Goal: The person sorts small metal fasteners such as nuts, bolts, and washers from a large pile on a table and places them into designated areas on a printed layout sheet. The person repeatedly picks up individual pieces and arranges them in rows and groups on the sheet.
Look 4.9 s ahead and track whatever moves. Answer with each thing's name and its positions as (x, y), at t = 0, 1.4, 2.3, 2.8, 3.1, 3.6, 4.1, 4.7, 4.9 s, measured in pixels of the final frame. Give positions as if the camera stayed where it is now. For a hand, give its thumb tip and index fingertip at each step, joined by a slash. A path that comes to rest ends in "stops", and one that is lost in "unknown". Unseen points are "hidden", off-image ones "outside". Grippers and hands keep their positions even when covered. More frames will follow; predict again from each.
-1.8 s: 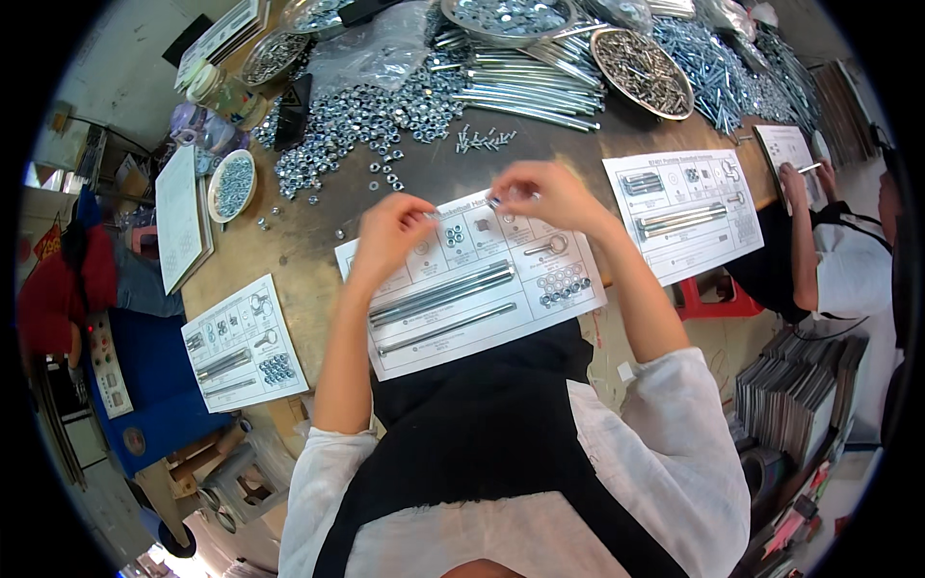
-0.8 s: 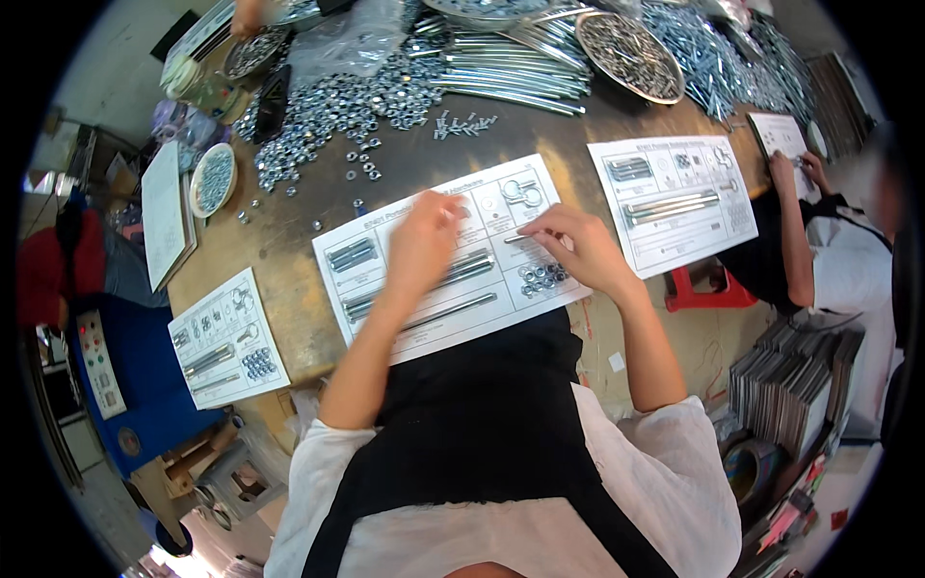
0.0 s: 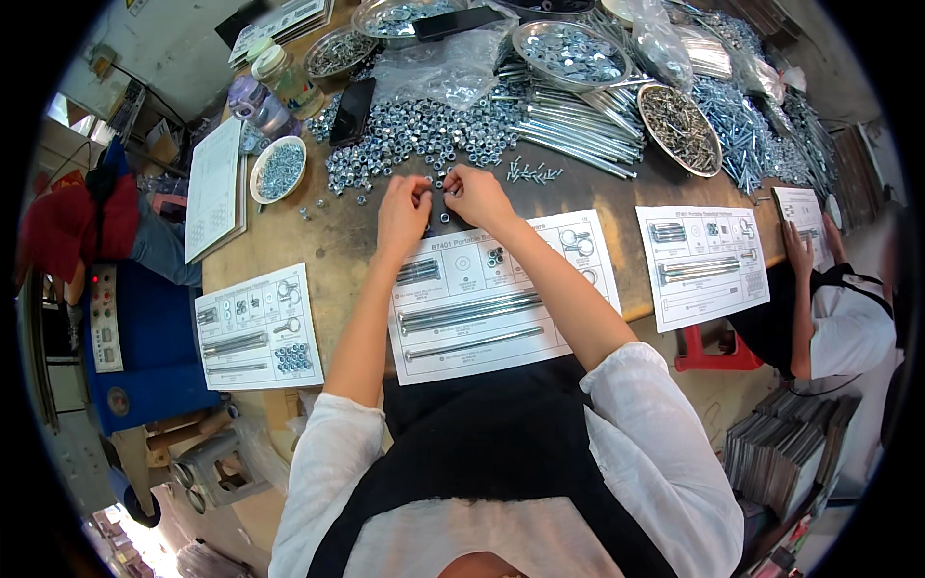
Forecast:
few steel lock nuts: (429, 184) (435, 211) (441, 212) (559, 280) (571, 297) (574, 300) (568, 306) stops
few steel lock nuts: (448, 184) (475, 203) (587, 220) (596, 285) (592, 291) (590, 298) stops
small steel screws: hidden hidden hidden hidden hidden hidden hidden (501, 163) (522, 196)
left hand: (430, 196)/(425, 185) (438, 221)/(449, 204) (442, 217)/(450, 207) (560, 289)/(570, 275) (571, 302)/(578, 291) (571, 308)/(583, 290) (553, 276)/(558, 257) (497, 177)/(491, 172) (523, 215)/(525, 201)
right hand: (447, 197)/(450, 188) (474, 212)/(472, 200) (584, 230)/(584, 214) (598, 295)/(596, 280) (599, 300)/(595, 286) (605, 298)/(597, 291) (609, 280)/(602, 275) (538, 180)/(536, 177) (543, 182)/(539, 177)

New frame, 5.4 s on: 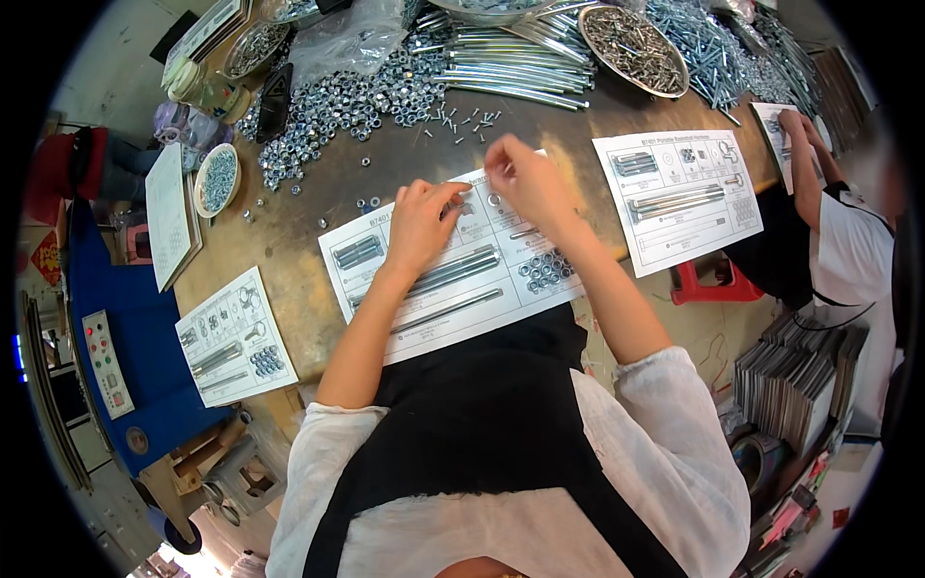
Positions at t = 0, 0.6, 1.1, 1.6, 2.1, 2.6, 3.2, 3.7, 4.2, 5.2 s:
small steel screws: (496, 169) (478, 130) (484, 205) (462, 209) stops
stack of steel washers: hidden hidden hidden hidden hidden hidden outside (532, 24) (553, 101) (380, 291)
left hand: (456, 213)/(467, 189) (460, 151)/(456, 138) (463, 224)/(458, 216) (429, 217)/(423, 214) (359, 226)/(358, 223) (322, 276)/(321, 274) (338, 268)/(335, 265) (214, 309)/(216, 309) (228, 304)/(228, 306) (387, 296)/(369, 281)
right hand: (487, 172)/(491, 161) (483, 133)/(488, 126) (487, 210)/(490, 199) (473, 211)/(474, 204) (501, 1)/outside outside outside (541, 22)/(528, 21) (566, 108)/(546, 98) (387, 268)/(356, 262)

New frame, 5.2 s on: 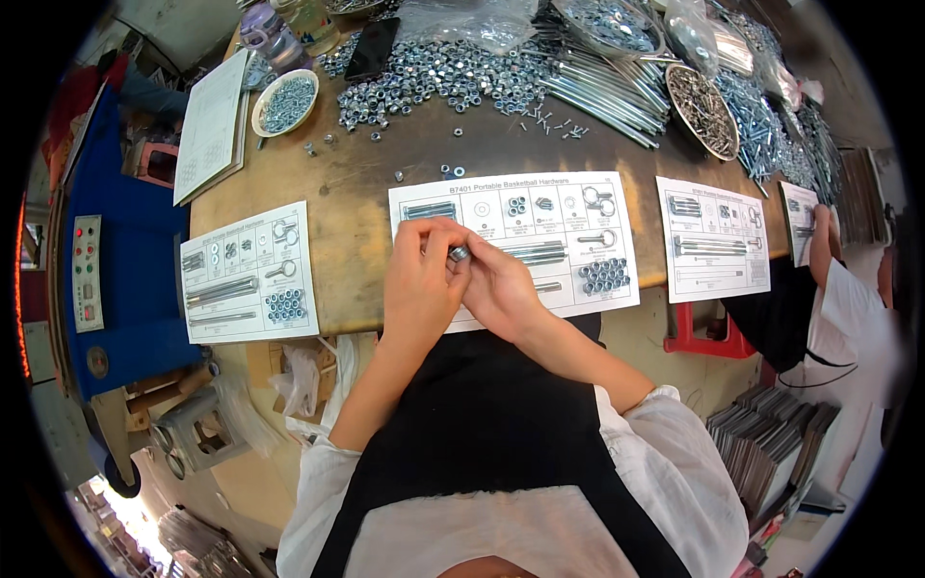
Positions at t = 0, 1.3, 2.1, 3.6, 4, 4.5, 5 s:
stack of steel washers: (460, 254) (510, 294) (504, 297) (508, 283) (572, 230) hidden hidden
flat steel washers: hidden (500, 300) (479, 201) (482, 214) (481, 209) stops
left hand: (465, 261)/(457, 240) (492, 300)/(500, 277) (475, 208)/(472, 194) (475, 234)/(468, 227) (480, 239)/(479, 231) (404, 323)/(396, 308) (411, 318)/(404, 283)
right hand: (473, 233)/(437, 221) (504, 310)/(495, 279) (499, 314)/(489, 294) (498, 296)/(484, 287) (578, 210)/(578, 235) (634, 219)/(629, 210) (628, 202)/(633, 221)

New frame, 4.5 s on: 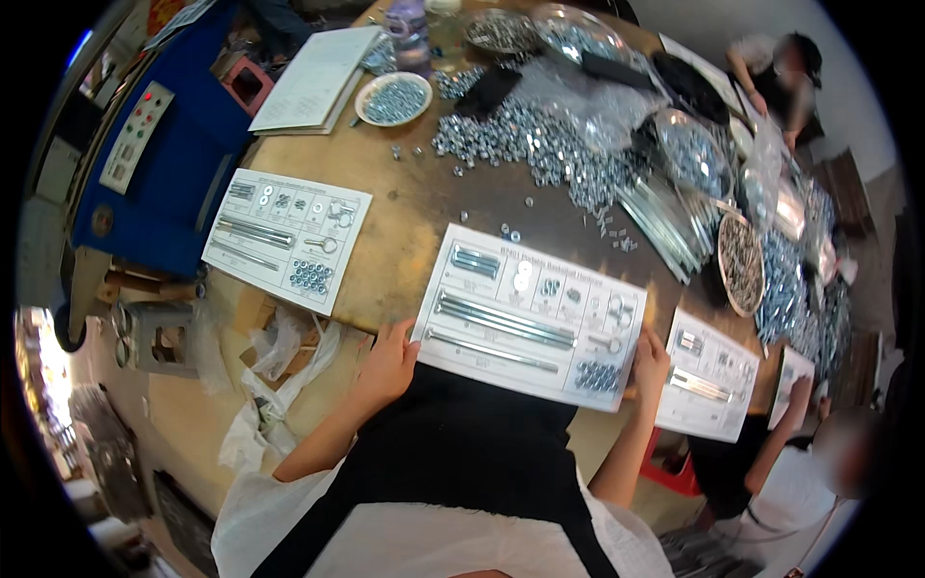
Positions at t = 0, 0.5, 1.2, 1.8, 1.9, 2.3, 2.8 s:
printed layout sheet with fasteners: (528, 316) (529, 311) (348, 238) (292, 236) (293, 234) (286, 237) (279, 224)
small steel screws: (574, 295) (576, 293) (377, 204) (304, 202) (303, 201) (286, 202) hidden
flat steel washers: (523, 275) (524, 272) (343, 189) (284, 191) (283, 190) (263, 195) hidden
left hand: (409, 341)/(407, 325) (416, 339)/(424, 307) (248, 261)/(254, 234) (211, 251)/(218, 226) (210, 251)/(217, 227) (205, 253)/(204, 235) (349, 250)/(355, 238)
right hand: (643, 337)/(641, 327) (644, 320)/(641, 338) (470, 229)/(466, 236) (370, 225)/(371, 233) (369, 225)/(370, 232) (419, 232)/(411, 237) (741, 390)/(744, 379)

